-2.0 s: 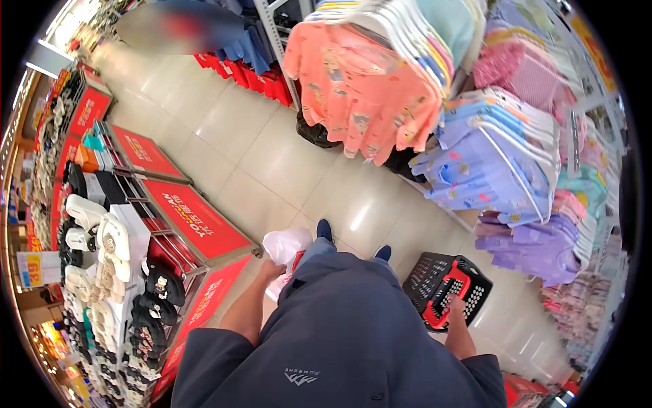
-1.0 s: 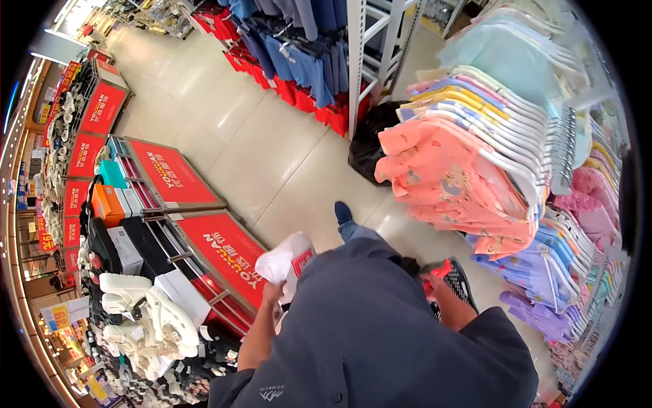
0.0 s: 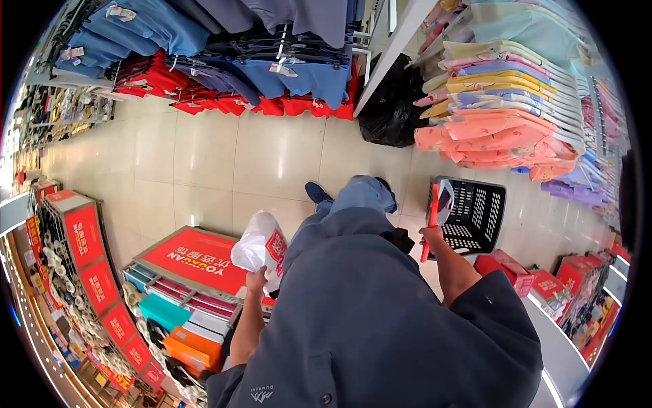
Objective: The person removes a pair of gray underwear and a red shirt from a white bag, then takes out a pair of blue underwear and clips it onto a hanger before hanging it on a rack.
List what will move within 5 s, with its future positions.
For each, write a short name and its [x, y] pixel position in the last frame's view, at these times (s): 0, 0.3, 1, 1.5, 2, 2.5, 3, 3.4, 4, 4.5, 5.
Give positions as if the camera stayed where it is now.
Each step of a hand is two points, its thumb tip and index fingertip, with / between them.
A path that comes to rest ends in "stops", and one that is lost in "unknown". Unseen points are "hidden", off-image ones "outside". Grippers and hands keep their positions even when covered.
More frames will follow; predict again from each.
black shopping basket with red handle: [467, 216] [438, 215] [375, 191] [324, 188] [321, 191] [322, 200] [327, 196] [330, 188] stops
full white plastic bag with red logo: [261, 248] [236, 240] [192, 219] [173, 190] [196, 150] [347, 172] [352, 186] [353, 168] stops
white plastic bag with red logo, holding underwear: [444, 202] [444, 202] [444, 202] [444, 202] [444, 202] [444, 202] [444, 202] [444, 202] [444, 202] [318, 177] [318, 179]
left hand: [265, 266]/[265, 266] [236, 254]/[238, 255] [183, 230]/[185, 231] [157, 203]/[157, 208] [164, 177]/[164, 176] [310, 195]/[312, 185] [360, 188]/[363, 187] [289, 146]/[288, 142] [188, 215]/[188, 218] [189, 212]/[184, 212] [195, 213]/[188, 206]
right hand: [419, 231]/[424, 231] [378, 234]/[383, 236] [302, 178]/[306, 178] [264, 216]/[270, 215] [246, 235]/[253, 231] [244, 237]/[251, 231] [245, 238]/[253, 234] [247, 236]/[255, 232] [249, 226]/[259, 226] [312, 190]/[333, 185] [310, 189]/[317, 188]

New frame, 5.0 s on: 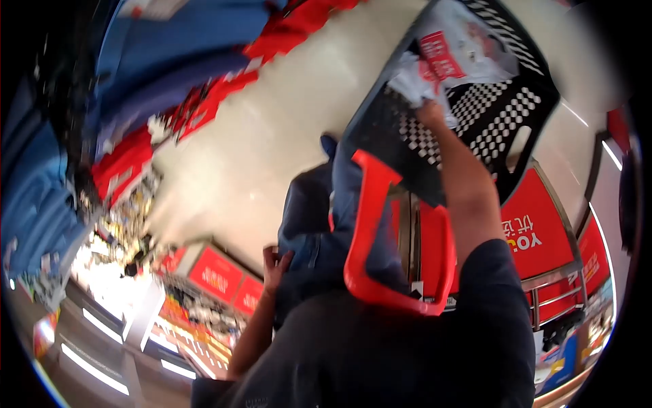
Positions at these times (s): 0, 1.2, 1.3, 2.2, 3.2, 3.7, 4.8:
white plastic bag with red logo, holding underwear: [418, 87] [153, 362] [149, 339] [150, 362] [136, 338] [110, 311] [122, 323]
gray underwear with blue waistband: hidden hidden hidden [148, 372] [135, 373] [128, 373] [146, 358]
left hand: [290, 252]/[277, 246] [179, 347]/[192, 345] [168, 361]/[181, 360] [134, 358]/[144, 366] [132, 349]/[132, 346] [124, 339]/[119, 323] [138, 348]/[133, 335]
right hand: [417, 109]/[423, 100] [182, 375]/[176, 367] [173, 358]/[169, 352] [147, 378]/[150, 376] [179, 316]/[173, 303] outside/[117, 381] [154, 379]/[150, 378]

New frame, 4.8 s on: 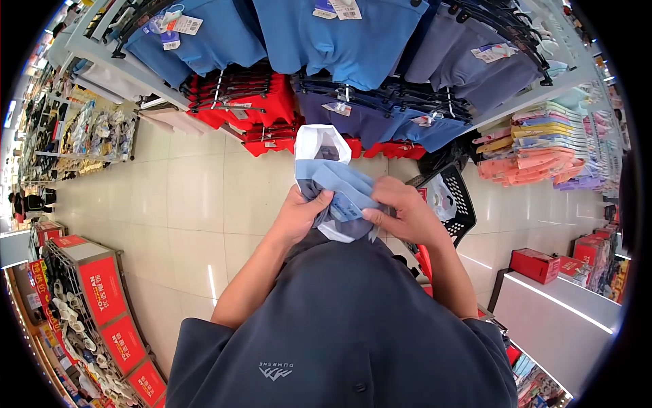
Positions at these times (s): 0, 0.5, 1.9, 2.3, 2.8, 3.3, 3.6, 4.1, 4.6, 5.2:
white plastic bag with red logo, holding underwear: [324, 163] [307, 165] [262, 130] [315, 148] [246, 158] [179, 183] [140, 164] [121, 154] [105, 162] [118, 159]
gray underwear with blue waistband: [344, 199] [376, 180] [351, 165] [334, 190] [281, 199] [223, 155] [157, 193] [138, 178] [125, 178] [121, 167]
left hand: [331, 189]/[336, 177] [336, 197]/[330, 153] [268, 138]/[283, 133] [312, 160]/[326, 156] [268, 181]/[276, 180] [164, 173]/[193, 162] [137, 175]/[162, 157] [117, 165]/[135, 155] [106, 165]/[120, 153] [101, 165]/[115, 161]
right hand: [369, 211]/[376, 204] [384, 213]/[387, 209] [436, 167]/[425, 143] [327, 208]/[329, 158] [277, 216]/[284, 188] [234, 116]/[219, 127] [162, 188]/[159, 175] [153, 186]/[143, 168] [137, 180]/[133, 160] [127, 173]/[137, 168]

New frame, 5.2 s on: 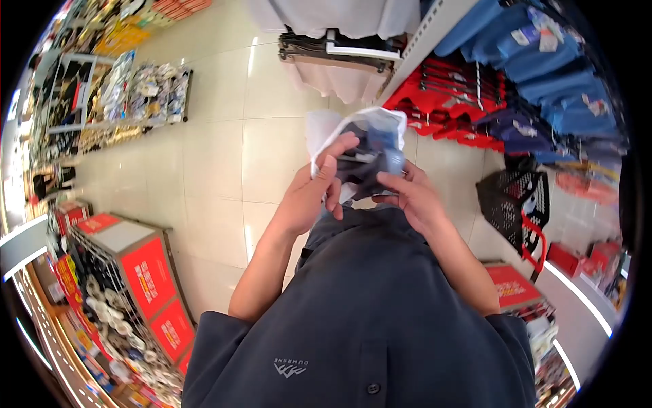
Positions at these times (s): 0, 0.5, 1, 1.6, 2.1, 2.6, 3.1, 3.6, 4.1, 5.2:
white plastic bag with red logo, holding underwear: [351, 143] [337, 173] [380, 173] [409, 195] [400, 220] [404, 216] [478, 249] [514, 271] [537, 215] [575, 185]
gray underwear with blue waistband: [369, 161] [344, 194] [373, 178] hidden hidden [403, 225] [474, 250] [512, 274] hidden hidden
red underwear: hidden hidden hidden hidden hidden [420, 224] [484, 232] [491, 259] [535, 256] [575, 212]
left hand: [330, 154]/[351, 147] [311, 168]/[338, 162] [343, 167]/[360, 164] [386, 191]/[407, 194] [377, 197]/[406, 211] [411, 192]/[426, 200] [479, 217]/[480, 206] [535, 242]/[526, 242] [539, 228]/[536, 224] [579, 204]/[578, 190]
right hand: [383, 175]/[382, 162] [366, 198]/[376, 195] [366, 201]/[371, 203] [320, 217]/[313, 209] [342, 204]/[338, 193] [437, 230]/[444, 207] [453, 244]/[463, 216] [501, 258]/[499, 242] [538, 284]/[545, 239] [578, 214]/[582, 192]

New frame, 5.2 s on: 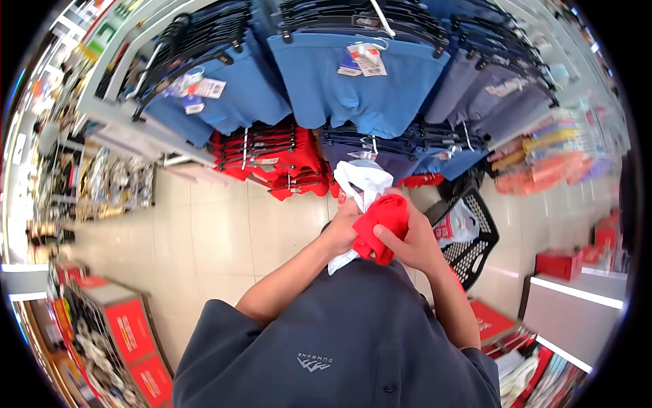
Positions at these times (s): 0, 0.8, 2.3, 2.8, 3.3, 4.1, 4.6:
white plastic bag with red logo, holding underwear: [359, 192] [293, 264] [196, 280] [176, 235] [180, 228] [168, 214] [158, 226]
red underwear: [381, 227] [326, 263] [212, 244] [186, 222] [187, 223] [179, 241] [166, 248]
left hand: [380, 214]/[387, 194] [311, 254]/[308, 235] [188, 260]/[188, 249] [170, 226]/[177, 222] [184, 231]/[181, 228] [156, 230]/[163, 227] [160, 238]/[166, 236]
right hand: [382, 230]/[393, 193] [347, 254]/[341, 238] [238, 209]/[238, 210] [197, 231]/[190, 215] [180, 208]/[192, 222] [201, 232]/[213, 233] [236, 173]/[235, 165]

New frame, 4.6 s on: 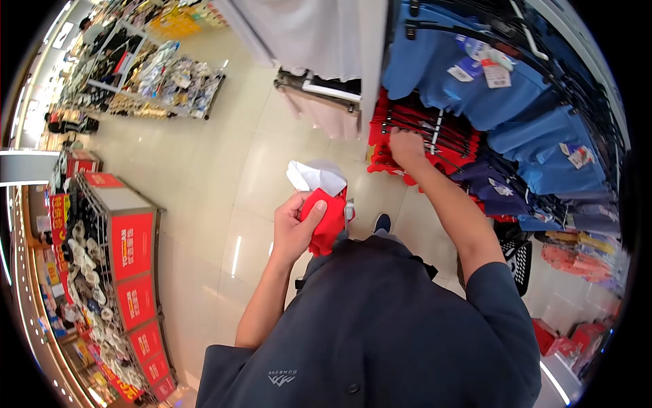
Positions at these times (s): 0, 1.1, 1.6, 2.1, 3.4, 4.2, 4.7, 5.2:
white plastic bag with red logo, holding underwear: [318, 182] [373, 152] [392, 156] [396, 163] [358, 254] [290, 244] [264, 233] [297, 241]
red underwear: [325, 219] [367, 206] [380, 218] [394, 221] [408, 234] [368, 245] [352, 282] [342, 293]
black clip hanger: hidden [434, 215] [445, 210] [456, 219] [432, 207] [378, 200] [330, 264] [339, 265]
left hand: [322, 203]/[325, 200] [359, 182]/[361, 178] [375, 190]/[373, 184] [388, 190]/[388, 185] [340, 192]/[346, 185] [277, 191]/[280, 182] [313, 256]/[321, 229] [337, 270]/[343, 260]
right hand: [398, 145]/[399, 135] [392, 205]/[396, 185] [404, 192]/[405, 191] [415, 195]/[417, 195] [465, 256]/[466, 239] [450, 252]/[447, 248] [361, 274]/[375, 268] [348, 297]/[361, 291]

